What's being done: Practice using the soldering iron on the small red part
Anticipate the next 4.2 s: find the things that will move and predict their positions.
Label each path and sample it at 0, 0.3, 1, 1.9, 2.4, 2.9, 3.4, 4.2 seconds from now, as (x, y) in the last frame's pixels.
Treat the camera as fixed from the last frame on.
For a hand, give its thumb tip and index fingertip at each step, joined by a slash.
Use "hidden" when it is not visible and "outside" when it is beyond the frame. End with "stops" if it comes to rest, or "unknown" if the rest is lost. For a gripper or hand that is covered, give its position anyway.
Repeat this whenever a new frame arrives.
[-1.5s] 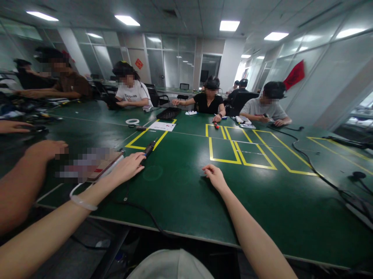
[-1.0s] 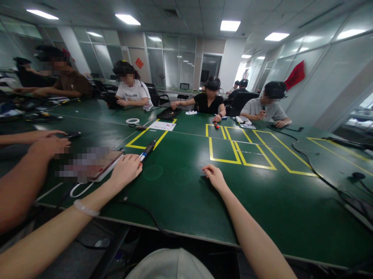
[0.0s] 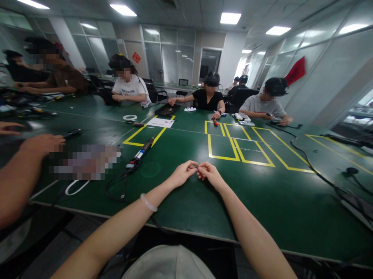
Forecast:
black corded soldering tool with blue label: (139, 154) (139, 154) (139, 154) (139, 154) (152, 154) (188, 158) (194, 159) (194, 155)
left hand: (197, 169)/(199, 166) (196, 172)/(196, 169) (195, 171)/(196, 169) (131, 173)/(124, 177) (155, 172)/(152, 173) (189, 178)/(184, 180) (196, 181)/(192, 181) (203, 168)/(204, 166)

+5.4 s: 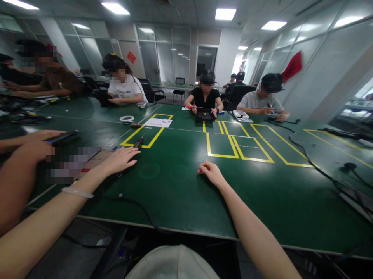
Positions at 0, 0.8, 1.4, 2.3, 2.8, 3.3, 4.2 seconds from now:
black corded soldering tool with blue label: (135, 150) (132, 154) (132, 154) (132, 154) (132, 154) (132, 154) (183, 156)
left hand: (137, 161)/(140, 154) (171, 159)/(170, 159) (197, 171)/(201, 165) (195, 170)/(196, 166) (142, 166)/(141, 158) (129, 171)/(124, 177) (187, 175)/(183, 177)

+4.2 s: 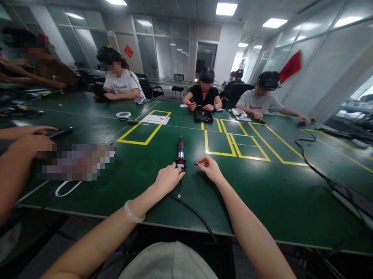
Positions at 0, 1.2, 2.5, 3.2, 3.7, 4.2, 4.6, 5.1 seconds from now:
black corded soldering tool with blue label: (181, 153) (189, 154) (164, 150) (132, 146) (128, 148) stops
left hand: (185, 173)/(181, 174) (192, 164)/(189, 157) (170, 163)/(170, 166) (132, 157)/(136, 151) (132, 156)/(128, 153) (196, 165)/(197, 170) (192, 169)/(193, 167) (191, 168)/(193, 165)

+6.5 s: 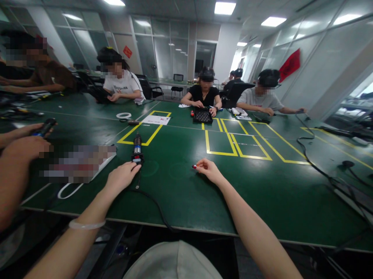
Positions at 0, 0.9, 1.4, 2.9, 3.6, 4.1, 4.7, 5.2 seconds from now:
black corded soldering tool with blue label: (137, 150) (192, 156) (192, 156) (177, 152) (132, 149) (133, 149) (131, 152) (131, 152)
left hand: (140, 166)/(138, 169) (197, 179)/(192, 179) (197, 179)/(193, 180) (185, 166)/(183, 168) (135, 162)/(134, 163) (136, 157)/(132, 157) (199, 166)/(200, 165) (196, 171)/(194, 168)
right hand: (196, 168)/(197, 166) (201, 169)/(200, 166) (200, 168)/(199, 168) (204, 167)/(199, 168) (203, 168)/(198, 168) (203, 168)/(198, 169) (197, 165)/(198, 169) (196, 169)/(196, 167)

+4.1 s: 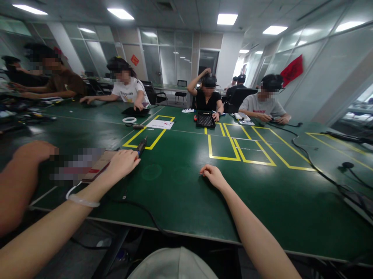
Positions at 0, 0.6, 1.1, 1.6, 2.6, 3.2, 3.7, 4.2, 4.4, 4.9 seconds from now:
black corded soldering tool with blue label: (139, 153) (137, 156) (137, 156) (137, 156) (137, 156) (153, 154) (195, 159) (197, 160) stops
left hand: (142, 160)/(137, 160) (202, 170)/(203, 169) (200, 175)/(197, 172) (197, 176)/(196, 173) (129, 173)/(122, 179) (162, 170)/(157, 171) (199, 180)/(195, 179) (199, 181)/(196, 181) (199, 181)/(196, 181) (196, 171)/(189, 172)
right hand: (206, 173)/(201, 173) (201, 170)/(201, 173) (199, 173)/(200, 171) (198, 176)/(198, 171) (199, 173)/(200, 170) (200, 172)/(201, 170) (204, 170)/(204, 168) (201, 172)/(202, 170) (203, 171)/(202, 171) (208, 169)/(205, 169)

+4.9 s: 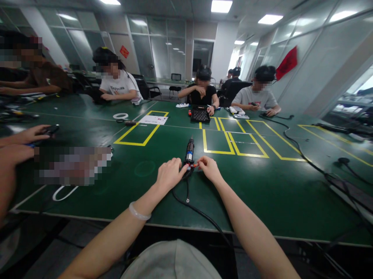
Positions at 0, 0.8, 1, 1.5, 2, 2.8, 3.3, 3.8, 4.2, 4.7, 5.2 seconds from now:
black corded soldering tool with blue label: (189, 155) (181, 153) (166, 152) (128, 149) (127, 150) (124, 152) stops
left hand: (188, 166)/(181, 168) (188, 166)/(189, 166) (173, 165)/(176, 164) (130, 162)/(135, 156) (127, 163)/(123, 161) (191, 163)/(193, 161) (191, 167)/(191, 164) (189, 167)/(191, 165) (190, 169)/(193, 165) (160, 157)/(159, 145) (125, 171)/(118, 175)
right hand: (200, 164)/(198, 164) (201, 166)/(198, 165) (201, 166)/(198, 165) (201, 166)/(197, 165) (201, 166)/(197, 166) (193, 163)/(192, 166) (192, 166)/(194, 164) stops

